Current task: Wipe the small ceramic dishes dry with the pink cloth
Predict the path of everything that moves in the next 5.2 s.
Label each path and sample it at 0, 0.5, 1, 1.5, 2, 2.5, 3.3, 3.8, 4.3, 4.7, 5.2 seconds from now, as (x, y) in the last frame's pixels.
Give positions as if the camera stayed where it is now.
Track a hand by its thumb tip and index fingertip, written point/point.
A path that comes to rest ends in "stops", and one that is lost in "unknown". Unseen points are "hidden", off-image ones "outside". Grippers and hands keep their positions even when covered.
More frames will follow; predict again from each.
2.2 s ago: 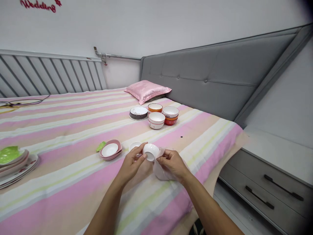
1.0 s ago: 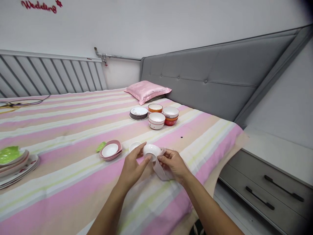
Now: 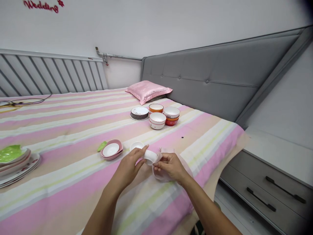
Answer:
left hand: (144, 159)/(150, 145) (143, 163)/(155, 150) (149, 155)/(147, 144) (149, 155)/(148, 143) (145, 157)/(150, 146) (143, 161)/(155, 150) (150, 156)/(148, 144) (152, 155)/(150, 146) (146, 156)/(148, 144) (142, 158)/(150, 147) (141, 159)/(155, 150)
right hand: (155, 164)/(153, 163) (155, 165)/(154, 165) (158, 155)/(157, 156) (158, 156)/(157, 157) (155, 161)/(154, 162) (155, 162)/(155, 164) (157, 158)/(156, 158) (158, 155)/(158, 156) (156, 159)/(155, 162) (154, 163)/(152, 164) (155, 164)/(153, 166)

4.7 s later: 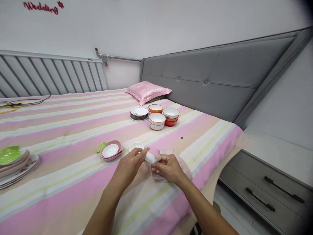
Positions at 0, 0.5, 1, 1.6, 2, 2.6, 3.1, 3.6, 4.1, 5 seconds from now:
small white ceramic dish: (151, 157) (153, 159) (151, 153) (151, 154) (157, 156) (156, 169) (156, 169) (154, 156) stops
left hand: (142, 159)/(150, 148) (141, 160)/(155, 151) (149, 152)/(154, 151) (153, 156)/(151, 147) (158, 162)/(156, 147) (152, 165)/(156, 169) (154, 162)/(159, 164) (148, 155)/(149, 146) (154, 157)/(155, 150) (148, 158)/(150, 156)
right hand: (153, 164)/(152, 165) (154, 165)/(153, 167) (159, 160)/(157, 166) (162, 158)/(157, 153) (164, 155)/(164, 150) (161, 158)/(154, 151) (158, 158)/(152, 155) (160, 156)/(157, 161) (163, 155)/(160, 159) (162, 156)/(158, 152)

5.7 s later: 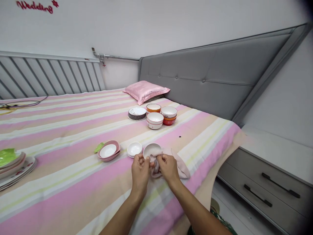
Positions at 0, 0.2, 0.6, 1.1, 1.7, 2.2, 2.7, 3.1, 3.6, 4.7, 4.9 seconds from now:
small white ceramic dish: (153, 151) (155, 154) (150, 157) (150, 154) (154, 152) (152, 155) (149, 151) (137, 146) (133, 148) stops
left hand: (150, 155)/(148, 157) (151, 156)/(150, 157) (146, 160)/(144, 167) (149, 155)/(150, 167) (152, 156)/(151, 167) (149, 162)/(150, 171) (148, 159)/(147, 169) (137, 152)/(139, 159) (133, 153)/(135, 159) (120, 152)/(120, 152) (123, 154)/(122, 158)
right hand: (159, 154)/(158, 166) (164, 152)/(160, 156) (159, 154)/(155, 152) (162, 153)/(159, 156) (164, 153)/(161, 158) (163, 154)/(160, 157) (158, 156)/(156, 163) (154, 159)/(153, 167) (156, 159)/(156, 168) (155, 161)/(156, 170) (155, 160)/(155, 170)

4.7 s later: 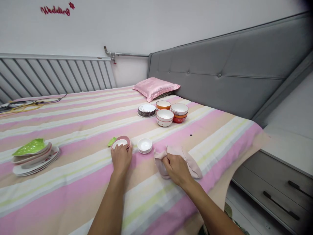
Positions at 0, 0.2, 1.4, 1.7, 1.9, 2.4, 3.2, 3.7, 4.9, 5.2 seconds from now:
small white ceramic dish: (120, 145) (120, 146) (151, 143) (163, 149) (163, 149) (159, 152) (159, 153) (154, 149) (162, 152) (162, 152)
left hand: (131, 146)/(132, 147) (135, 148)/(133, 152) (146, 145)/(143, 137) (159, 151)/(158, 142) (157, 150)/(158, 141) (153, 146)/(154, 141) (166, 162)/(163, 145) (161, 156)/(157, 140) (164, 161)/(163, 141) (165, 161)/(164, 142)
right hand: (166, 156)/(167, 166) (166, 156)/(167, 166) (172, 151)/(168, 153) (175, 145)/(173, 146) (175, 144)/(170, 145) (166, 152)/(163, 153) (170, 146)/(167, 149) (174, 144)/(173, 144) (172, 144)/(168, 149) (169, 147)/(168, 156)

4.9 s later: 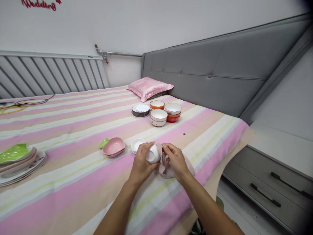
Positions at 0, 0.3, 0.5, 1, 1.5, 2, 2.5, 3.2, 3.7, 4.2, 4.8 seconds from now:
small white ceramic dish: (153, 153) (153, 153) (155, 156) (149, 152) (152, 154) (153, 155) (148, 152) (153, 151) (152, 148) (152, 153) (155, 147)
left hand: (157, 162)/(156, 142) (158, 162)/(157, 143) (161, 165)/(159, 145) (156, 160)/(149, 138) (155, 160)/(156, 143) (156, 161)/(155, 143) (156, 159)/(149, 141) (153, 159)/(149, 139) (157, 155)/(150, 142) (150, 158)/(153, 142) (158, 156)/(150, 144)
right hand: (164, 145)/(161, 149) (162, 147)/(161, 157) (163, 147)/(161, 156) (158, 151)/(153, 153) (159, 152)/(156, 156) (161, 149)/(160, 159) (156, 154)/(157, 164) (162, 148)/(159, 154) (160, 149)/(159, 158) (158, 152)/(158, 160) (164, 145)/(161, 149)

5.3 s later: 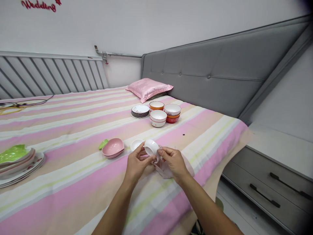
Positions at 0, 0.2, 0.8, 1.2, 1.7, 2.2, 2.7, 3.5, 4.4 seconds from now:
small white ceramic dish: (152, 148) (152, 149) (151, 153) (154, 149) (152, 148) (151, 151) (151, 156) (152, 152) (149, 150)
left hand: (155, 156)/(147, 141) (153, 157)/(146, 139) (148, 157)/(152, 143) (152, 158)/(149, 140) (150, 152)/(149, 145) (146, 154)/(146, 141) (145, 156)/(152, 146) (149, 154)/(147, 145) (146, 150)/(142, 146)
right hand: (159, 150)/(156, 155) (158, 151)/(157, 156) (157, 152)/(155, 157) (160, 149)/(157, 150) (160, 148)/(156, 149) (158, 150)/(155, 153) (156, 154)/(152, 156) (161, 149)/(156, 150) (158, 151)/(154, 145)

